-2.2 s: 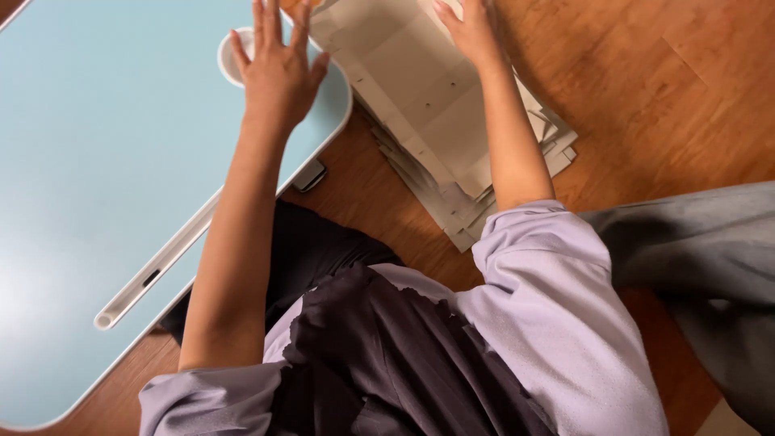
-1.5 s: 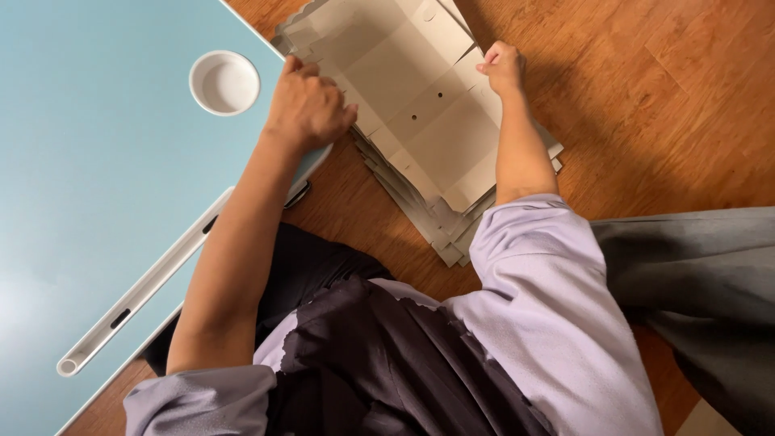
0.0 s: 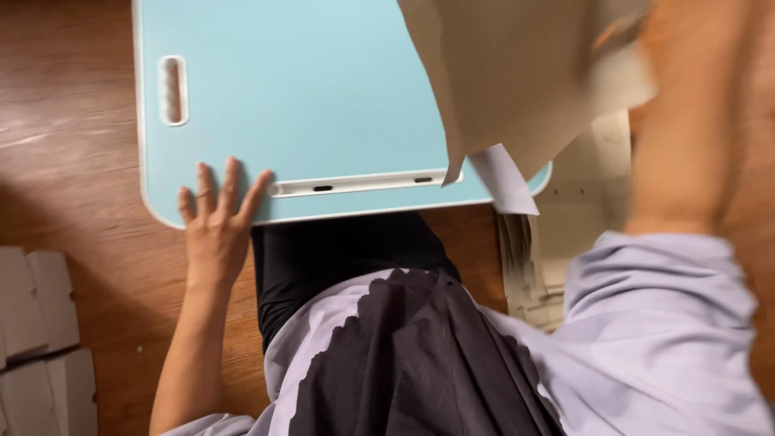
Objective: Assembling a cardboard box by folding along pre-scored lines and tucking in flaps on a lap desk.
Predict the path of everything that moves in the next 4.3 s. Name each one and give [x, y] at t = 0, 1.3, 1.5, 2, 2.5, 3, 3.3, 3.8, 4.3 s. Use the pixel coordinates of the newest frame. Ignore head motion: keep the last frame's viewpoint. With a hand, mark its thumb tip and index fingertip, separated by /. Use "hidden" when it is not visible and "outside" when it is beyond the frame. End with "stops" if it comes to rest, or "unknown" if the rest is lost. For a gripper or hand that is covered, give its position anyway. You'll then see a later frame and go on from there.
die-cut cardboard box blank: [515, 67] [366, 100] [368, 100] [374, 93] [379, 118] [380, 114] [379, 114] [388, 111] [390, 140]
left hand: [239, 211]/[268, 177] [289, 136]/[252, 75] [287, 123]/[278, 58] [334, 285]/[351, 207] [326, 249]/[322, 230] [380, 249]/[393, 212] [362, 268]/[366, 196] [346, 254]/[334, 187] [316, 249]/[334, 231]
right hand: outside [499, 93]/[511, 50] [426, 153]/[413, 101] [428, 198]/[422, 179] [445, 242]/[430, 222] [399, 217]/[393, 185] [394, 268]/[397, 191] [370, 272]/[376, 189] [485, 228]/[450, 211]

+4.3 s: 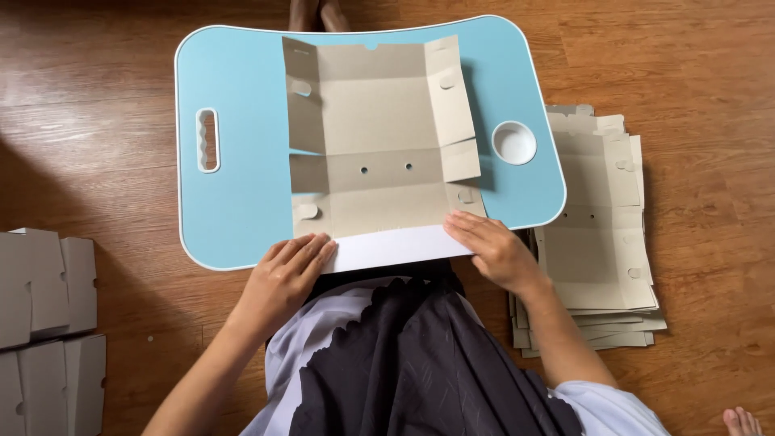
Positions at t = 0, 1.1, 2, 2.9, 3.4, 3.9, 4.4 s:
die-cut cardboard box blank: [385, 163] [372, 139] [381, 133] [372, 124] [374, 119] stops
left hand: [318, 265]/[334, 248] [381, 188]/[380, 147] [389, 183]/[365, 133] [348, 143]/[303, 106] [347, 144]/[309, 105] stops
right hand: [479, 243]/[444, 228] [448, 132]/[468, 107] [390, 156]/[403, 113] [405, 133]/[427, 92] stops

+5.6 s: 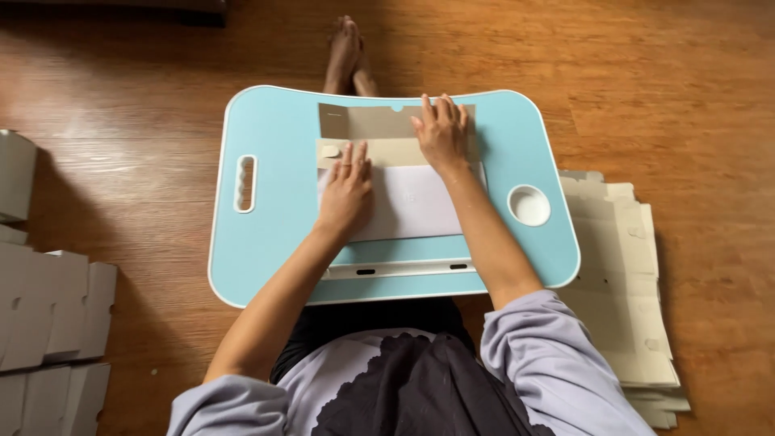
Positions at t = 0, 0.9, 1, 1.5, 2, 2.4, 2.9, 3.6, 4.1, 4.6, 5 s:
die-cut cardboard box blank: [398, 171] [398, 187] [401, 191] [401, 191] [399, 191] [394, 188] [392, 187] [393, 186] [392, 183] [391, 170] [389, 170]
left hand: [367, 187]/[368, 163] [328, 148]/[336, 142] [330, 148]/[337, 143] [364, 157]/[367, 159] [400, 180]/[395, 147] [379, 165]/[377, 138] [367, 162]/[365, 135] [353, 154]/[353, 131] [347, 148]/[332, 124] [380, 157]/[368, 131] [354, 152]/[348, 125]
right hand: [410, 117]/[422, 95] [434, 145]/[427, 147] [431, 148]/[427, 151] [411, 161]/[426, 165] [395, 161]/[398, 152] [391, 165]/[408, 140] [403, 158]/[424, 135] [394, 153]/[411, 130] [418, 150]/[439, 128] [384, 152]/[387, 126] [411, 143]/[420, 119]

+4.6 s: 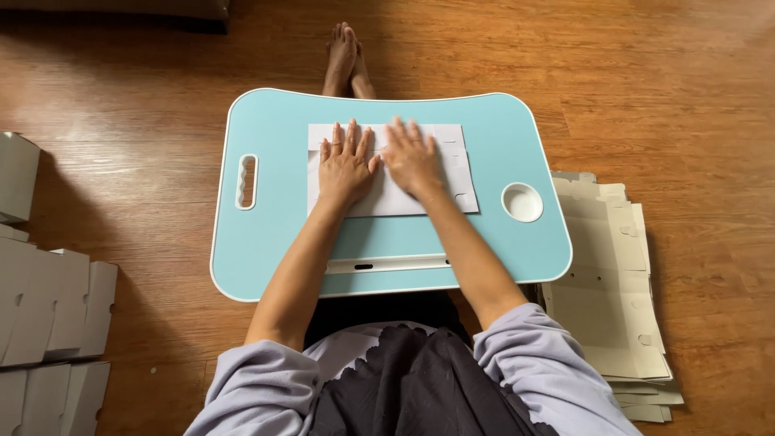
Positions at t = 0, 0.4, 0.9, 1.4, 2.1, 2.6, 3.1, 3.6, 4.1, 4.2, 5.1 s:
left hand: [379, 156]/[368, 130] [354, 150]/[348, 125] [354, 150]/[347, 124] [352, 151]/[342, 123] [351, 146]/[333, 119] [350, 142]/[329, 119] [348, 142]/[327, 117] [347, 140]/[331, 116] [276, 127]/[254, 104] [273, 138]/[260, 110] [315, 156]/[301, 132]
right hand: [384, 151]/[387, 126] [409, 142]/[418, 119] [360, 153]/[359, 127] [423, 139]/[432, 117] [419, 138]/[428, 116] [426, 135]/[439, 115] [416, 138]/[427, 115] [411, 141]/[416, 118] [460, 122]/[469, 98] [469, 132]/[475, 109] [470, 147]/[488, 115]

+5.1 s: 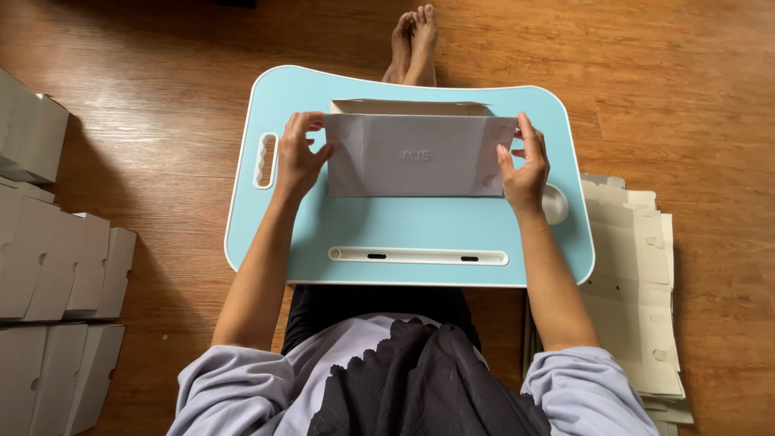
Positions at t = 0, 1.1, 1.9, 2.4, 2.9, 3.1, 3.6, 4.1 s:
die-cut cardboard box blank: [418, 150] [410, 159] [414, 170] [410, 167] [415, 151] [409, 146] [403, 140] [400, 137]
left hand: [338, 145]/[325, 120] [339, 250]/[338, 207] [332, 258]/[335, 271] [337, 252]/[339, 234] [387, 272]/[381, 253] [387, 271]/[385, 254] [407, 261]/[415, 228] [436, 282]/[442, 237]
right hand: [500, 147]/[522, 114] [467, 233]/[481, 205] [483, 261]/[480, 268] [455, 263]/[446, 237] [418, 270]/[432, 229] [432, 256]/[431, 225] [438, 244]/[444, 232] [485, 215]/[485, 196]

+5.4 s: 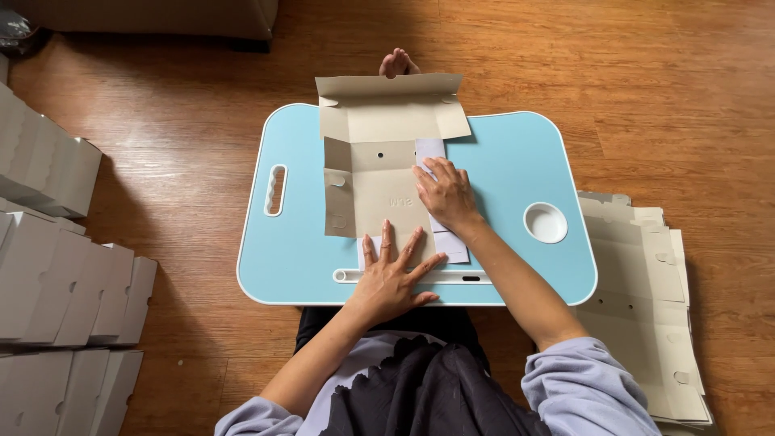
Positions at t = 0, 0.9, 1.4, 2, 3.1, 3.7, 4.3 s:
die-cut cardboard box blank: [395, 162] [396, 165] [397, 165] [404, 162] [405, 171] [401, 200] [405, 206]
right hand: [418, 184]/[414, 169] [421, 178]/[419, 170] [422, 180]/[420, 175] [431, 178]/[425, 174] [413, 191]/[430, 161] [468, 146]/[468, 132] [429, 144]/[430, 124]

